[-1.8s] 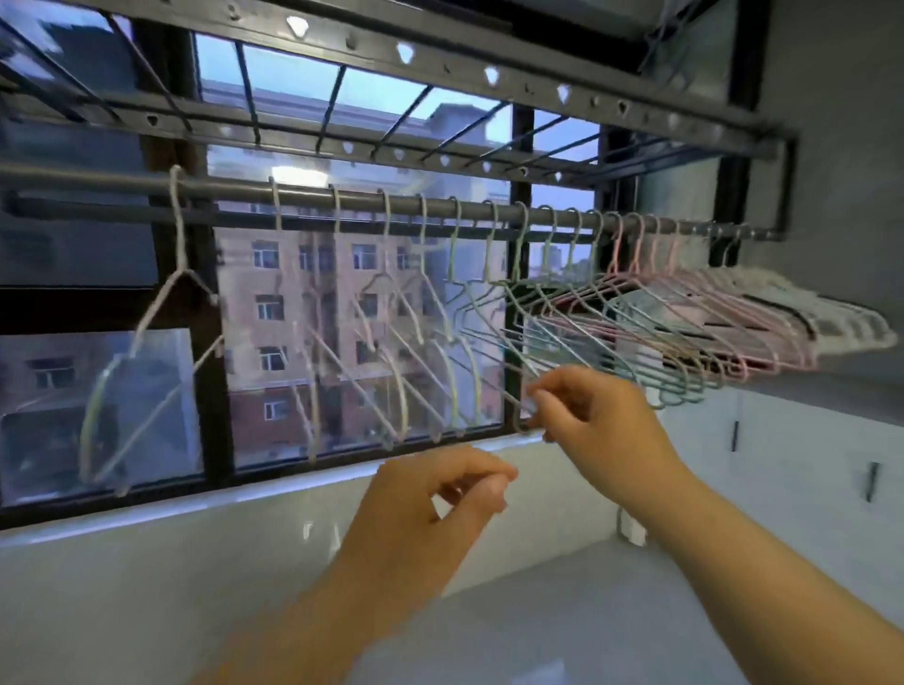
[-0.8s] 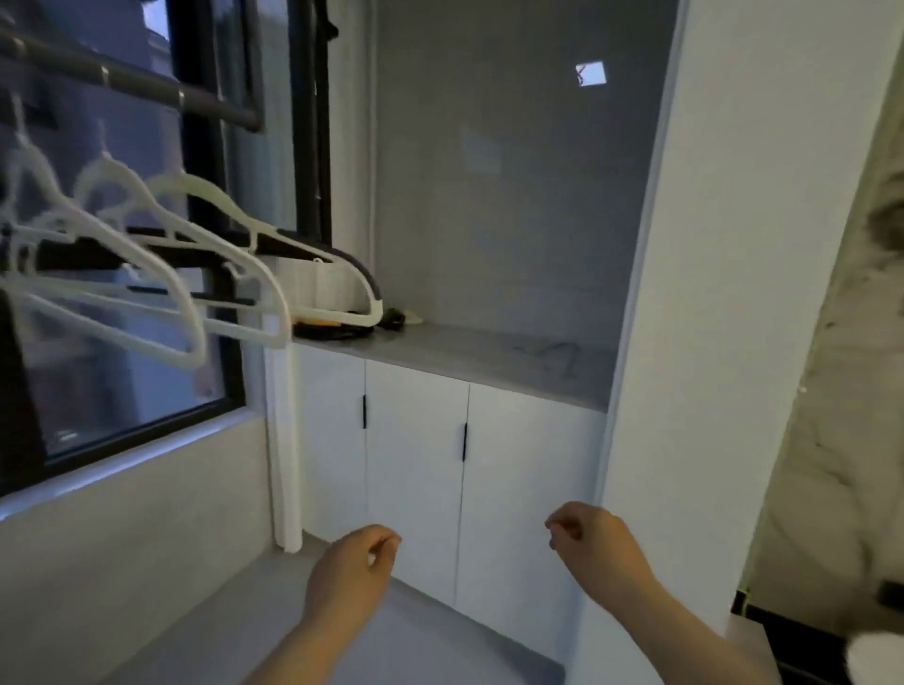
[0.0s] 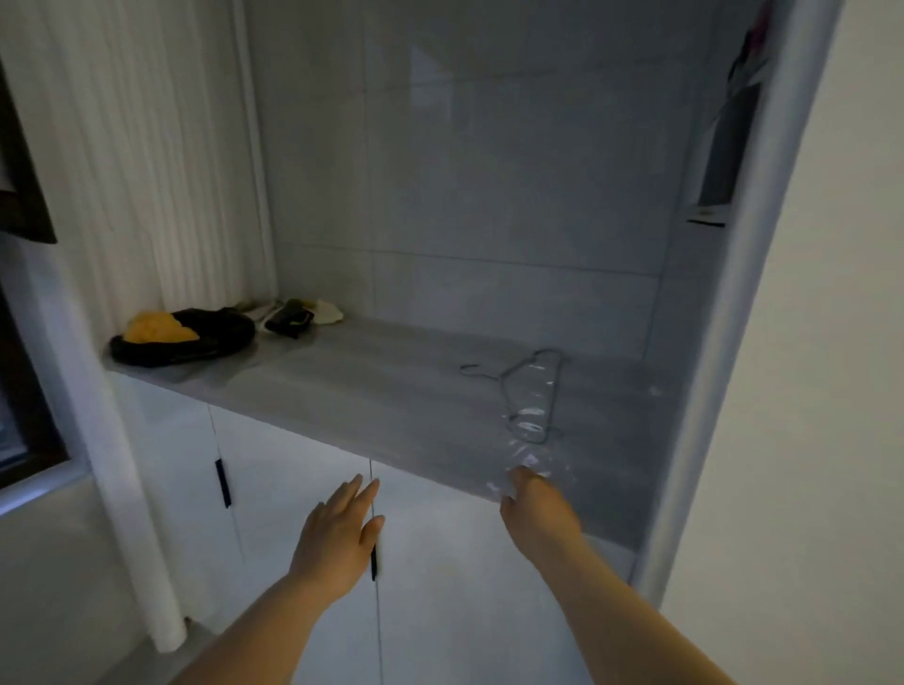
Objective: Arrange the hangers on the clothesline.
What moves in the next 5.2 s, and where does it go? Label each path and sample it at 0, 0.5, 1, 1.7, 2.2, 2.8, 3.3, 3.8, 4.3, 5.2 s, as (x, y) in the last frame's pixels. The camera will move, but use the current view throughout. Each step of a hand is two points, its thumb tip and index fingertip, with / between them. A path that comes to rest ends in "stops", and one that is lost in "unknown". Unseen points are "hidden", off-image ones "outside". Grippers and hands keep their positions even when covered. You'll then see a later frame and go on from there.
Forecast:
gray wire hanger: (530, 391) (527, 377) (526, 384) (267, 446) hidden hidden hidden hidden hidden hidden
left hand: (376, 501)/(373, 464) (411, 464)/(402, 433) (407, 465)/(404, 440) (184, 460)/(140, 426) unknown
right hand: (510, 491)/(509, 476) (519, 417)/(511, 410) (516, 416)/(510, 420) (403, 377)/(385, 398) unknown

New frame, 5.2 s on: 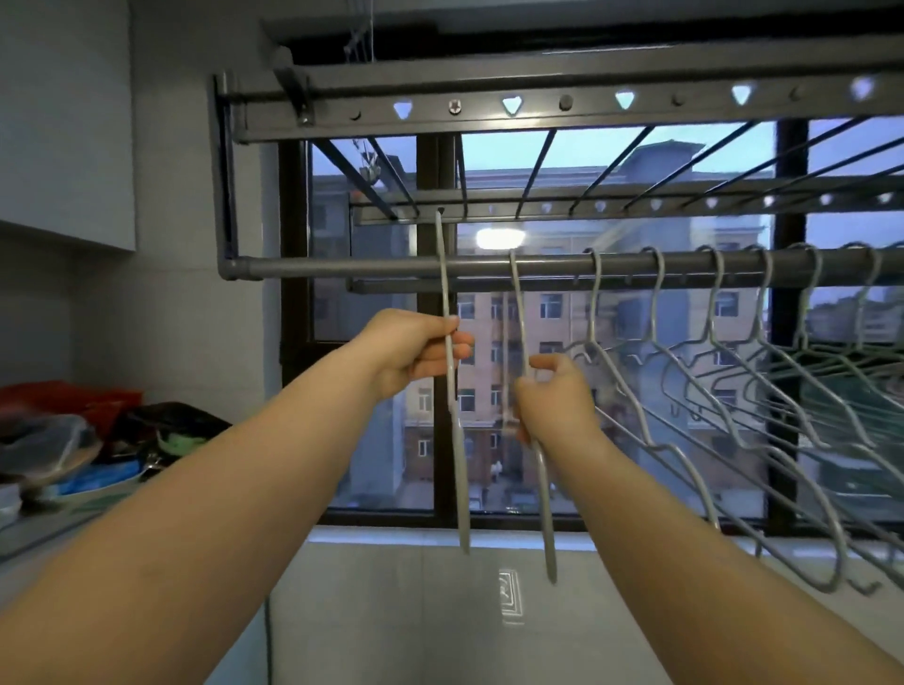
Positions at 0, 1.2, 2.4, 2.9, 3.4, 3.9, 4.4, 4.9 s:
gray wire hanger: (455, 410) (483, 436) (469, 434) stops
gray wire hanger: (534, 417) (537, 439) (527, 439) stops
left hand: (454, 320)/(465, 326) (456, 355)/(457, 363) (787, 543)/(734, 479) (718, 549)/(739, 527) (774, 553)/(755, 472) outside outside outside
right hand: (516, 379)/(522, 354) (519, 368)/(547, 352) (852, 600)/(888, 523) (772, 536)/(774, 441) (778, 585)/(805, 507) outside outside outside

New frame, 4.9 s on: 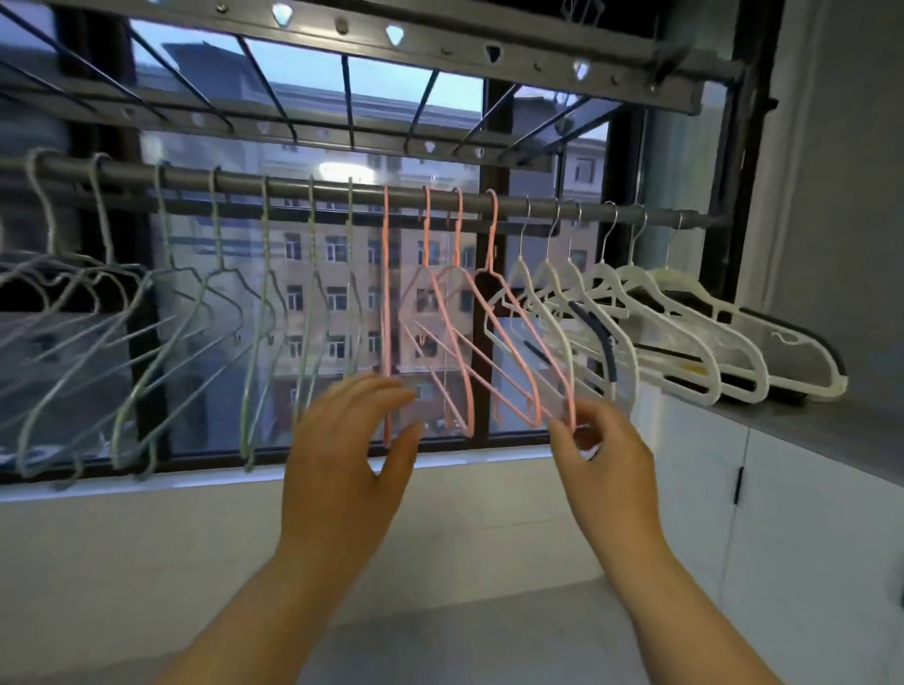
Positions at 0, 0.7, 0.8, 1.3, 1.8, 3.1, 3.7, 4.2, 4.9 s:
left hand: (417, 420)/(408, 396) (392, 409)/(387, 364) (390, 406)/(365, 356) (360, 416)/(339, 372) (201, 447)/(190, 415) (196, 430)/(202, 435) (187, 521)/(174, 505) (573, 449)/(625, 441) (609, 401)/(588, 358)
right hand: (545, 415)/(547, 409) (512, 422)/(509, 407) (510, 426)/(515, 392) (533, 449)/(546, 411) (564, 457)/(555, 420) (265, 459)/(264, 434) (315, 491)/(307, 460) (657, 418)/(693, 419) (633, 396)/(630, 359)

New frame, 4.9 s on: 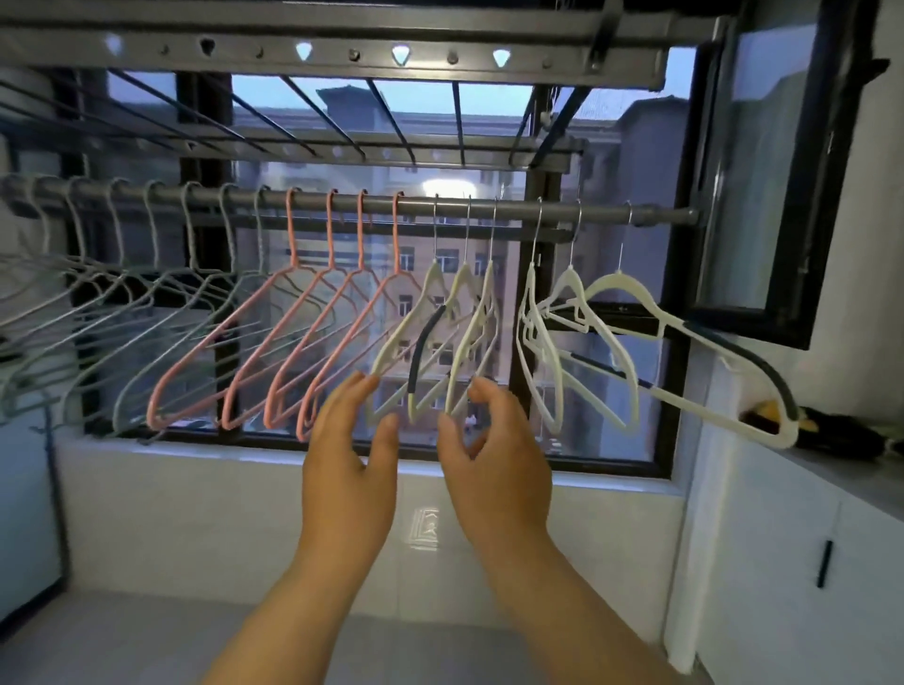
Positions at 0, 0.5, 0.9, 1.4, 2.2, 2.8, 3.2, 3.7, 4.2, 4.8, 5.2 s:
white plastic hanger: (540, 346) (540, 346) (540, 346) (533, 332) (538, 338) (544, 336) (587, 337) stops
white hanger with dark shoulder pads: (664, 353) (664, 353) (664, 353) (664, 353) (664, 353) (659, 345) (655, 352) (646, 351) (616, 354) (592, 348) (617, 350)
left hand: (391, 411)/(380, 362) (412, 405)/(406, 367) (433, 415)/(413, 363) (587, 353)/(580, 307) (524, 383)/(541, 341) (570, 343)/(566, 305) (645, 209)/(649, 187) (615, 231)/(622, 204) (619, 226)/(615, 203) (604, 226)/(600, 212) (611, 227)/(607, 179)
right hand: (436, 410)/(457, 369) (452, 400)/(466, 363) (476, 417)/(488, 380) (597, 413)/(628, 378) (556, 396)/(564, 366) (638, 402)/(655, 363) (748, 362)/(767, 338) (700, 362)/(693, 348) (611, 375)/(614, 366) (553, 395)/(564, 388) (604, 374)/(609, 347)

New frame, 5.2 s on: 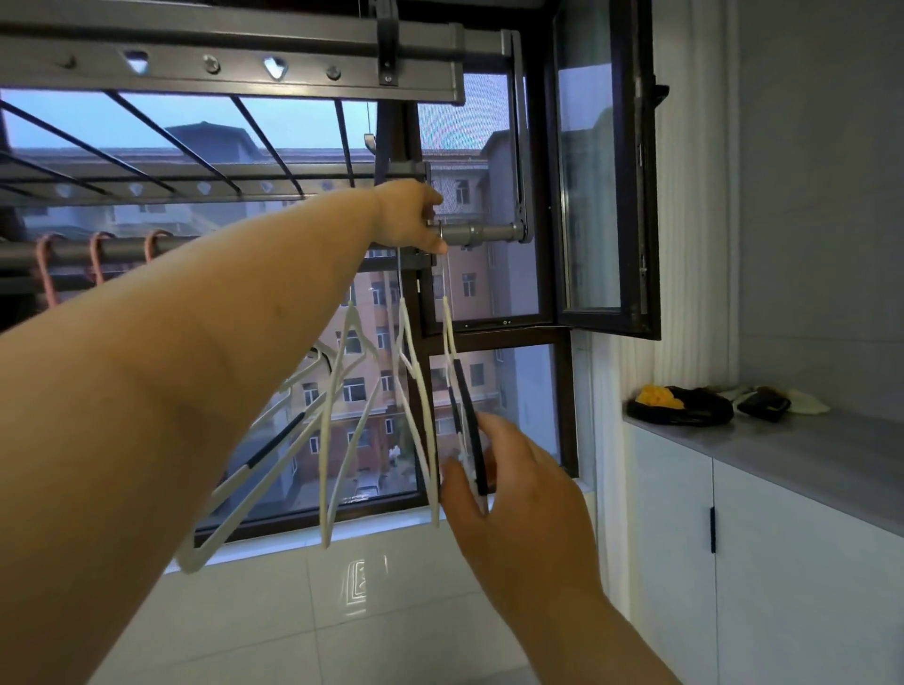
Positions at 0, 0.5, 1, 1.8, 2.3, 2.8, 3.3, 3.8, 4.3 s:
white plastic hanger: (343, 417) (343, 417) (343, 417) (355, 419) (377, 411) (378, 394) stops
white plastic hanger: (417, 403) (451, 395) (417, 401) stops
white hanger with dark shoulder pads: (463, 395) (500, 390) (500, 390) (468, 392) (495, 396) (484, 391) stops
left hand: (448, 250)/(438, 198) (448, 251)/(430, 212) (377, 286)/(375, 259) (415, 379)/(397, 379) (424, 380)/(410, 375) (399, 406)/(392, 355) outside outside outside
right hand: (442, 437)/(449, 397) (504, 456)/(523, 406) (502, 463)/(524, 405) (471, 460)/(479, 407) (502, 457)/(506, 411) (533, 507)/(555, 448) (303, 612)/(325, 518) (239, 606)/(272, 494) (320, 585)/(345, 479)

